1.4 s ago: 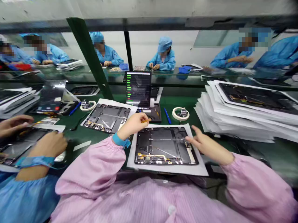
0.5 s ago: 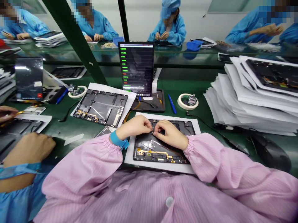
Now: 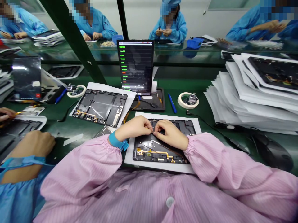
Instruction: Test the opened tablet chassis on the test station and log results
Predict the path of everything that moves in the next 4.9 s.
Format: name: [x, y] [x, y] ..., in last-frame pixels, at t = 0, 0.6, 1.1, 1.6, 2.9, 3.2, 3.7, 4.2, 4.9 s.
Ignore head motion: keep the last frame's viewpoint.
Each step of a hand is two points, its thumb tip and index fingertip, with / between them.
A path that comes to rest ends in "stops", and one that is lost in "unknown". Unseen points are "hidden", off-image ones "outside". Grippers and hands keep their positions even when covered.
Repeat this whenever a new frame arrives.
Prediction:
black USB adapter cable: hidden hidden hidden hidden hidden [211, 143] [215, 133] [205, 144] [203, 142]
left hand: [149, 132]/[152, 133] [151, 133]/[153, 134] [152, 133]/[153, 134] [152, 134]/[153, 134] [176, 114]/[176, 114] [175, 121]/[170, 122] [177, 122]/[172, 125] [177, 122]/[172, 125] [180, 121]/[174, 123]
right hand: [155, 133]/[157, 133] [156, 133]/[157, 133] [157, 131]/[157, 133] [158, 132]/[157, 132] [177, 134]/[177, 134] [214, 145]/[211, 142] [218, 139]/[212, 137] [208, 145]/[201, 143] [206, 147]/[200, 143]

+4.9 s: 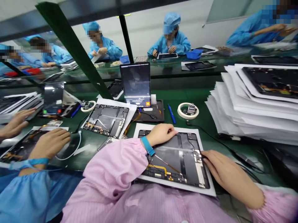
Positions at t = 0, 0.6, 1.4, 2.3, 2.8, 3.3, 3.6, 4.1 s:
black USB adapter cable: [204, 156] [211, 161] [204, 157] stops
left hand: [179, 133]/[174, 135] [179, 135]/[173, 138] [179, 132]/[174, 134] [145, 104]/[136, 100] [144, 103]/[135, 100] [144, 102]/[136, 95] [145, 104]/[137, 95] [148, 103]/[142, 93]
right hand: [207, 162]/[201, 157] [218, 162]/[207, 157] [209, 161]/[202, 155] stops

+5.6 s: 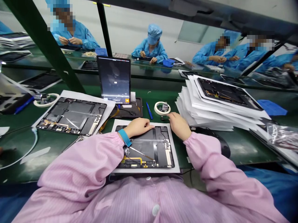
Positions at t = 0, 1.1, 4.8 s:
thin black cable with plug: [165, 117] [171, 143] [173, 143]
black computer mouse: [222, 144] [222, 144] [214, 140]
right hand: [169, 120]/[166, 119] [172, 141]/[174, 144] [211, 137]/[217, 132]

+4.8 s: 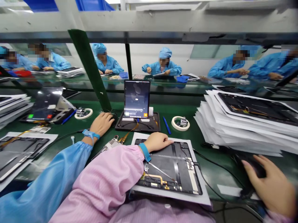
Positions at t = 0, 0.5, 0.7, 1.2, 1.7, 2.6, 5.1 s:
thin black cable with plug: [196, 164] [196, 164] [192, 162] [195, 163] [195, 149] [195, 149] hidden
right hand: [245, 162]/[254, 155] [197, 152]/[194, 150] [193, 159]/[196, 165] [194, 160]/[198, 172] [274, 157]/[258, 157] [193, 169]/[191, 158] unknown

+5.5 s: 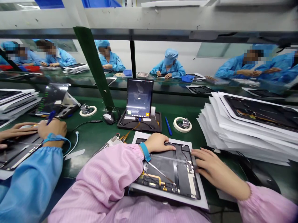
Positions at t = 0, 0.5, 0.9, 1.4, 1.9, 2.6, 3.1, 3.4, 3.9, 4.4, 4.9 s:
opened tablet chassis on white foam sheet: [165, 167] [165, 167] [165, 167] [165, 167] [165, 167] [165, 167] [165, 167] [158, 165] [160, 159] [173, 94] [169, 103]
orange flex ribbon cable: hidden [141, 151] [141, 151] [147, 151] [144, 152] [143, 149] [140, 135] [137, 128] [130, 118] [133, 124] [141, 132]
blue pen: [168, 126] [179, 125] [199, 124] [208, 162] [207, 161] [171, 130] [163, 126] stops
left hand: [177, 150]/[164, 147] [131, 109]/[131, 105] [129, 113]/[126, 112] [149, 156]/[147, 152] [149, 155]/[143, 155] [146, 153]/[146, 156] [148, 135]/[147, 138] [145, 127]/[145, 129] [134, 116]/[134, 117] [140, 121]/[141, 122] [147, 131]/[148, 132]
right hand: [197, 166]/[196, 169] [166, 125]/[164, 121] [189, 125]/[184, 122] [188, 154]/[191, 154] [187, 156]/[190, 159] [174, 126]/[170, 121] [175, 105]/[180, 102] [161, 140]/[164, 137] [164, 133]/[166, 136] [183, 86]/[185, 86] [175, 159]/[162, 131]

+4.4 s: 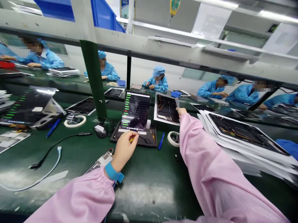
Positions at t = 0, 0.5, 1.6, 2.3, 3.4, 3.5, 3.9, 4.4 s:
opened tablet chassis on white foam sheet: [168, 109] [166, 118] [166, 118] [166, 118] [166, 118] [166, 118] [166, 118] hidden
opened tablet chassis on white foam sheet: [242, 132] [242, 132] [254, 138] [251, 159] [155, 186] stops
orange flex ribbon cable: [132, 139] [140, 148] [126, 162] hidden [142, 164] [142, 168] [142, 173] [142, 174]
left hand: [138, 135]/[139, 136] [145, 146]/[145, 146] [227, 121]/[228, 125] [214, 143]/[210, 140] [144, 165]/[143, 167] [142, 167]/[143, 169] [140, 172]/[143, 174] [140, 174]/[143, 175]
right hand: [176, 102]/[177, 102] [187, 181]/[175, 153] [237, 128]/[233, 131] unknown

